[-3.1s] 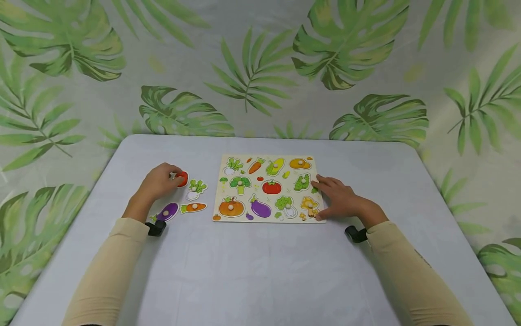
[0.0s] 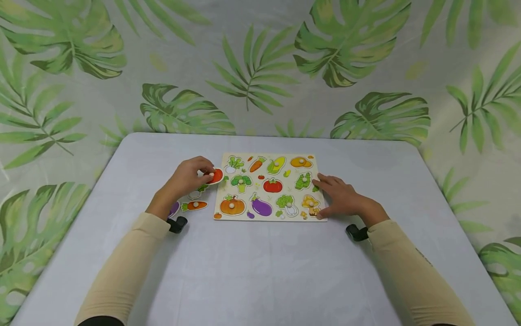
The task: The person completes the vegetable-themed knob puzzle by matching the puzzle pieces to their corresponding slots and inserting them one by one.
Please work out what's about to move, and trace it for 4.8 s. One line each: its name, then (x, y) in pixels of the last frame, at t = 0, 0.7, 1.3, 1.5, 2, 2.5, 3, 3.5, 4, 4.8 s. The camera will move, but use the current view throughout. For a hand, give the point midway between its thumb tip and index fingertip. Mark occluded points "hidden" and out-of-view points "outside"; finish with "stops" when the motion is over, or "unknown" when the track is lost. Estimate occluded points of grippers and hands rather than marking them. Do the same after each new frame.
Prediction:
red tomato puzzle piece: (213, 176) (250, 185) (272, 185) stops
left hand: (218, 176) (255, 183) (276, 184) (277, 185) (276, 185) (277, 185) (276, 185) (252, 182) (216, 194) (201, 206)

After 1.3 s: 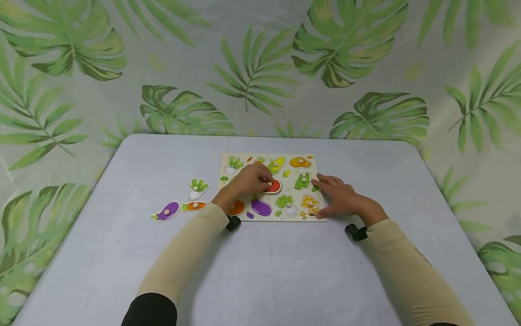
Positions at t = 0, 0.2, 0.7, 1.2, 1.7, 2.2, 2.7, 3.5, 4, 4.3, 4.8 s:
left hand: (276, 184) (277, 185) (276, 185) (276, 185) (276, 185) (251, 183) (216, 194) (201, 206) (204, 211) (205, 214) (206, 215)

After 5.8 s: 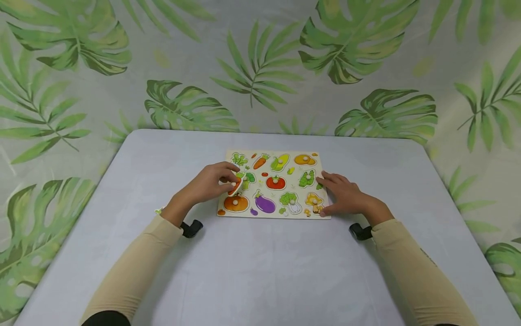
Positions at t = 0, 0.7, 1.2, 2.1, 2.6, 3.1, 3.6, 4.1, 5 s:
orange carrot puzzle piece: (236, 186) (252, 168) (255, 164) (260, 161) stops
left hand: (241, 186) (256, 168) (259, 164) (262, 158) (263, 160) (264, 163) (264, 162) (256, 156) (215, 182)

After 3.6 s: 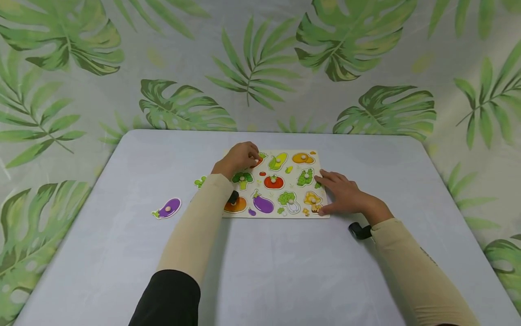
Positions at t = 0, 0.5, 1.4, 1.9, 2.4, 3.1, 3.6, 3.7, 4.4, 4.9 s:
white radish puzzle piece with green leaves: (200, 182) (202, 183) (206, 186) (206, 186) (207, 186) (207, 187) (207, 186) (207, 186) (211, 175) (225, 168)
left hand: (262, 161) (253, 155) (213, 183) (210, 186) (211, 186) (210, 187) (211, 185) (212, 184) (216, 174) (228, 168)

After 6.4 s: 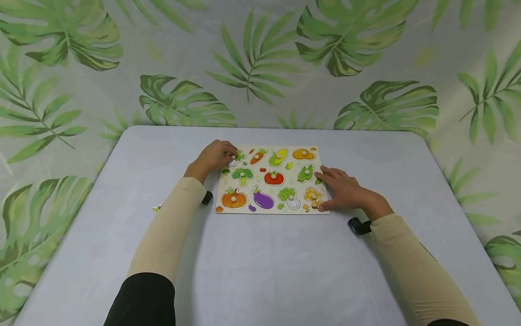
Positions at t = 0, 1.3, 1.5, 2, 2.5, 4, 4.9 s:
purple eggplant puzzle piece: (174, 204) (174, 204) (174, 204) (170, 204) (171, 201) (175, 208) (207, 196)
left hand: (239, 156) (222, 163) (207, 174) (180, 197) (178, 204) (178, 207) (212, 196)

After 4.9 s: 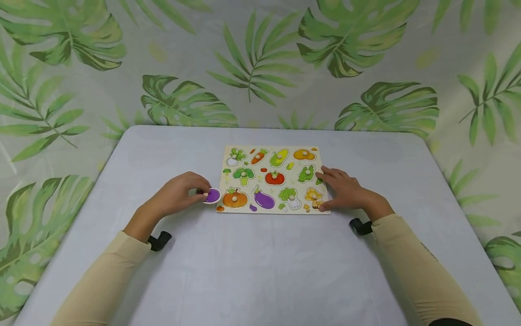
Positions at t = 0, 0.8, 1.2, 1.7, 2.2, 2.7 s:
purple eggplant puzzle piece: (208, 196) (251, 193) (261, 197) (263, 200) stops
left hand: (213, 196) (255, 193) (265, 196) (267, 200) stops

